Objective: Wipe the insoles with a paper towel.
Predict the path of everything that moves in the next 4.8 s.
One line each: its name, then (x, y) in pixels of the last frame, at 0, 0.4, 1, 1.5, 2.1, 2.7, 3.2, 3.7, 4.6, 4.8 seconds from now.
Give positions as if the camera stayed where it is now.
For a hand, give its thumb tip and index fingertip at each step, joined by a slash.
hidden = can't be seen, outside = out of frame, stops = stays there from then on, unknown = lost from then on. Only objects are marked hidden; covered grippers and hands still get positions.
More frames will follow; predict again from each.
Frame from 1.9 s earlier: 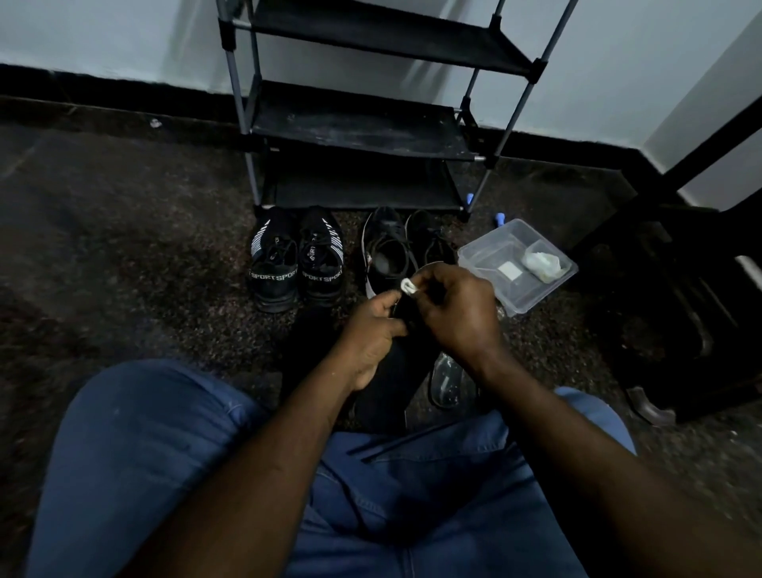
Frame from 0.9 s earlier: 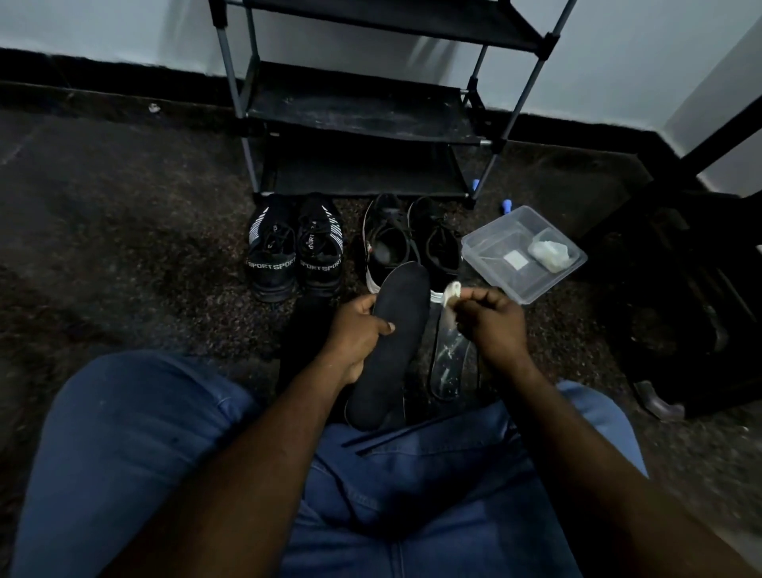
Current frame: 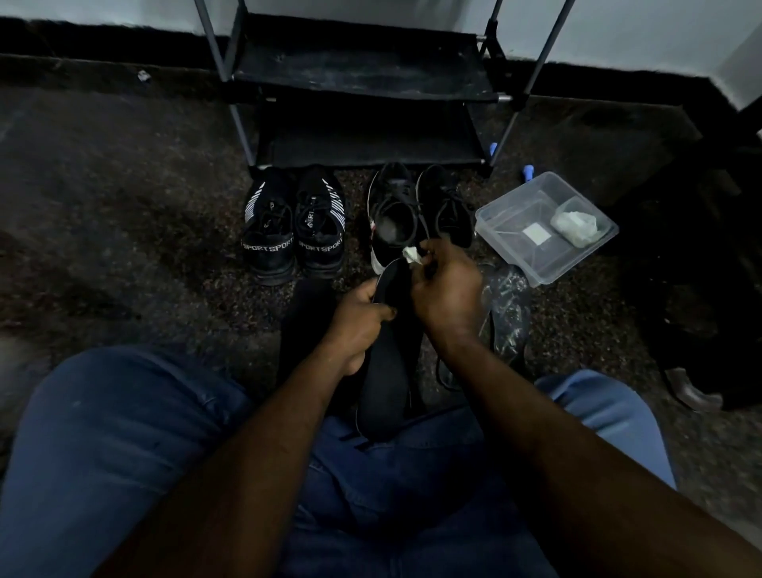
crumpled white paper towel: (412, 255) (397, 276) (387, 294) (430, 338) (426, 330) (426, 329) (434, 327) (456, 316) (487, 304) (489, 301)
plain black insole: (388, 353) (389, 353) (391, 360) (380, 350) (373, 345) (368, 349) (364, 346) (357, 327) stops
dark insole with white stains: (448, 364) (448, 364) (448, 364) (448, 364) (448, 364) (448, 364) (448, 364) (448, 364) (531, 310) (555, 304)
left hand: (396, 319)/(407, 286) (396, 316)/(410, 285) (393, 329)/(414, 291) (378, 326)/(381, 304) (369, 323)/(363, 298) (365, 329)/(358, 276) (375, 363)/(368, 314) (433, 331)/(424, 303) (466, 297)/(459, 299) (477, 297)/(471, 301)
right hand: (421, 264)/(420, 249) (399, 279)/(408, 279) (397, 301)/(389, 297) (434, 335)/(439, 330) (419, 325)/(435, 341) (423, 331)/(432, 333) (426, 328)/(438, 333) (452, 312)/(461, 320) (496, 307)/(496, 305) (494, 302)/(491, 303)

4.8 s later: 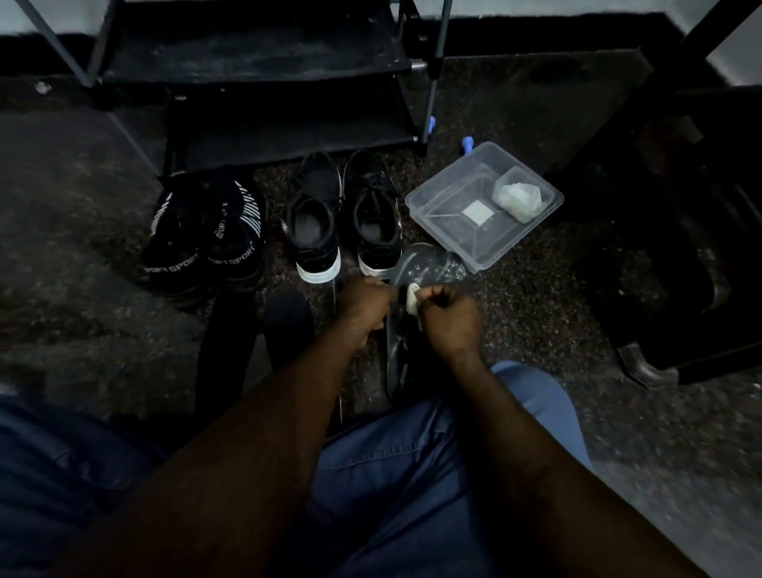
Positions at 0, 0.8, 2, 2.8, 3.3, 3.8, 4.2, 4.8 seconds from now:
crumpled white paper towel: (412, 298) (325, 302) (270, 321) (261, 295) (242, 282) (257, 275) (242, 285) (261, 278)
dark insole with white stains: (405, 324) (300, 384) (232, 449) (263, 416) (262, 420) (265, 420) (255, 424) (254, 428)
left hand: (402, 295)/(397, 299) (281, 328)/(285, 311) (201, 299)/(277, 313) (212, 287)/(289, 300) (221, 280)/(296, 293) stops
right hand: (418, 299)/(414, 301) (324, 294)/(337, 297) (270, 299)/(285, 307) (265, 302)/(275, 290) (257, 292)/(249, 274) (266, 290)/(264, 278) (255, 304)/(249, 289) (274, 293)/(266, 280)

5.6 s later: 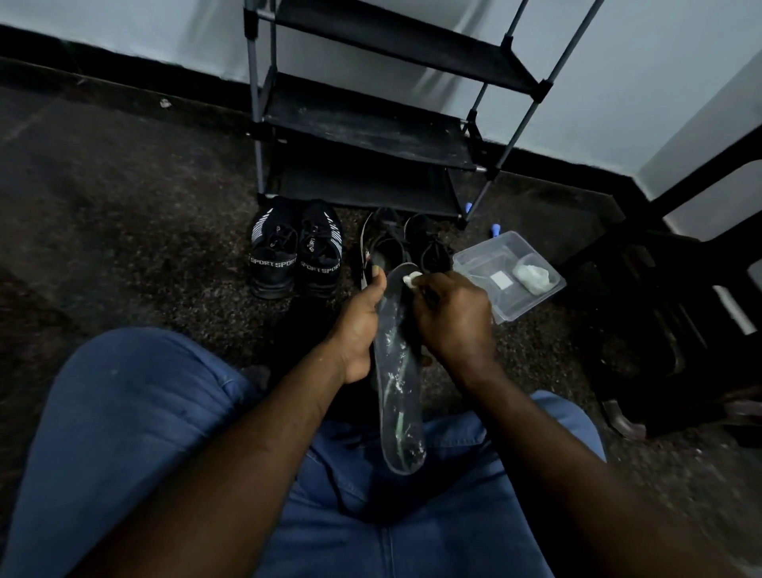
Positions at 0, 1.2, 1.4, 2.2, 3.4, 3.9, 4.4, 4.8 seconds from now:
crumpled white paper towel: (412, 280) (398, 295) (399, 295) (391, 290) (410, 293) (381, 311) (386, 317) (378, 316)
dark insole with white stains: (399, 369) (387, 364) (388, 366) (392, 370) (389, 366) (384, 365) (381, 365) (382, 359)
left hand: (382, 269)/(422, 296) (357, 253)/(416, 287) (360, 255)/(415, 286) (361, 260)/(415, 289) (358, 261)/(415, 293) (360, 262)/(410, 295) (375, 256)/(409, 288) (354, 257)/(411, 293)
right hand: (419, 290)/(417, 278) (410, 304)/(407, 291) (412, 301)/(407, 285) (404, 301)/(397, 289) (424, 301)/(419, 298) (394, 322)/(389, 316) (397, 326)/(392, 320) (389, 326)/(386, 324)

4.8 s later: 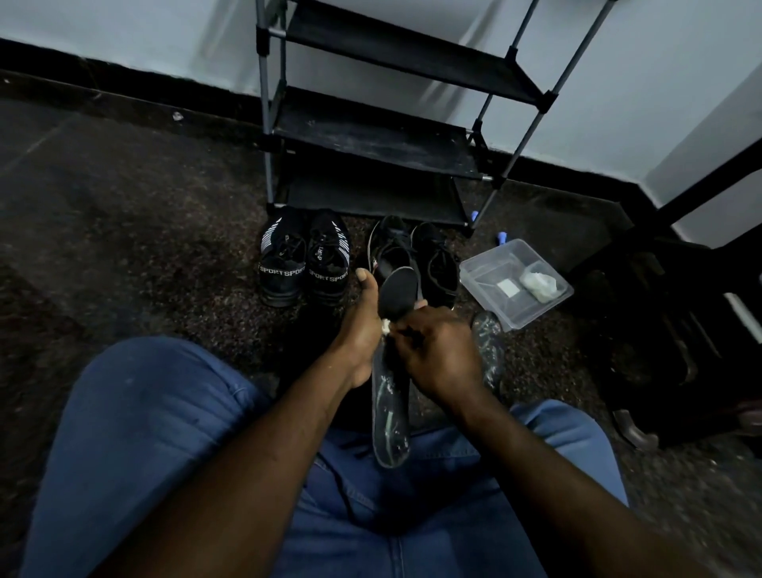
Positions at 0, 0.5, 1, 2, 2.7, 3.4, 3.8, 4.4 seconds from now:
right hand: (397, 335)/(395, 333) (395, 329)/(390, 324) (394, 331)/(395, 329) (393, 326)/(389, 321) (395, 334)/(388, 328) (401, 342)/(403, 338) (394, 324)/(389, 318) (396, 345)/(390, 342)

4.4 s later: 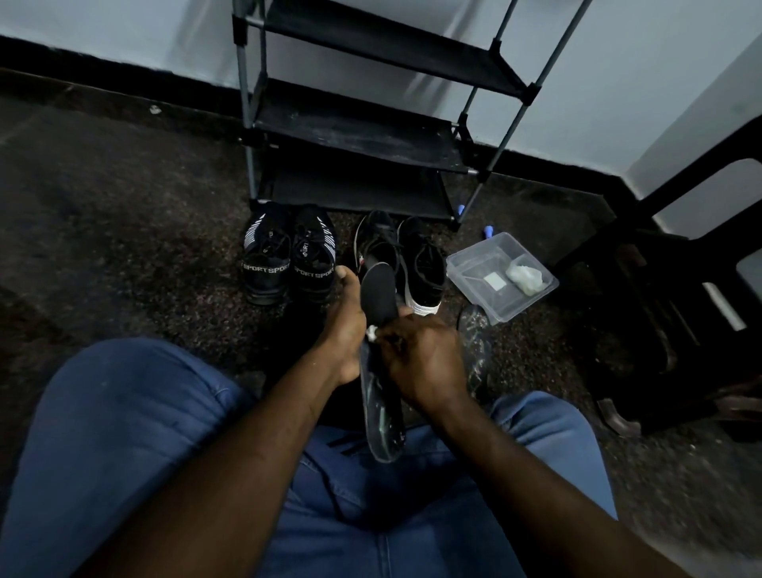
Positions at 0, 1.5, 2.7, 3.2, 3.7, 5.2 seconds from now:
crumpled white paper towel: (371, 333) (358, 344) (369, 335) (401, 272) (377, 291) (399, 270)
left hand: (343, 262)/(401, 297) (332, 258)/(394, 288) (349, 261)/(405, 295) (373, 266)/(413, 289) (362, 259)/(409, 293) (368, 261)/(414, 286)
right hand: (382, 341)/(377, 338) (367, 347)/(368, 351) (384, 345)/(383, 341) (411, 276)/(411, 278) (387, 303)/(387, 297) (411, 276)/(413, 280)

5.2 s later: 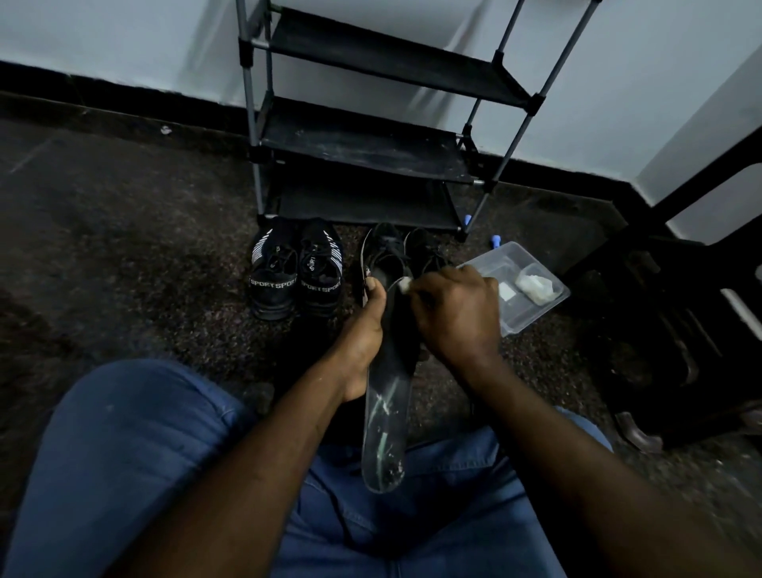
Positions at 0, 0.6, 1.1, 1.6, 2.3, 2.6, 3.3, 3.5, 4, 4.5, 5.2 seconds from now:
crumpled white paper towel: (405, 285) (390, 334) (384, 308) (398, 343) (413, 325) (408, 329) (392, 321) (418, 286) (412, 278) (424, 275) (432, 283)
dark insole with white stains: (389, 385) (388, 375) (392, 385) (388, 372) (395, 348) (391, 350) (388, 361) (392, 366) (390, 368) (394, 371) (396, 375)
left hand: (374, 277)/(420, 300) (358, 276)/(410, 305) (372, 277)/(411, 308) (355, 274)/(406, 307) (360, 279)/(416, 305) (368, 278)/(413, 302) (385, 289)/(421, 303) (393, 293)/(427, 306) (393, 293)/(429, 306) (400, 296)/(434, 309) (402, 303)/(431, 311)
right hand: (418, 290)/(419, 294) (401, 345)/(402, 340) (395, 322)/(393, 321) (409, 351)/(408, 342) (418, 333)/(416, 332) (411, 333)/(412, 334) (393, 322)/(399, 307) (424, 287)/(424, 282) (421, 283)/(420, 283) (435, 280)/(437, 279) (443, 287)/(445, 290)

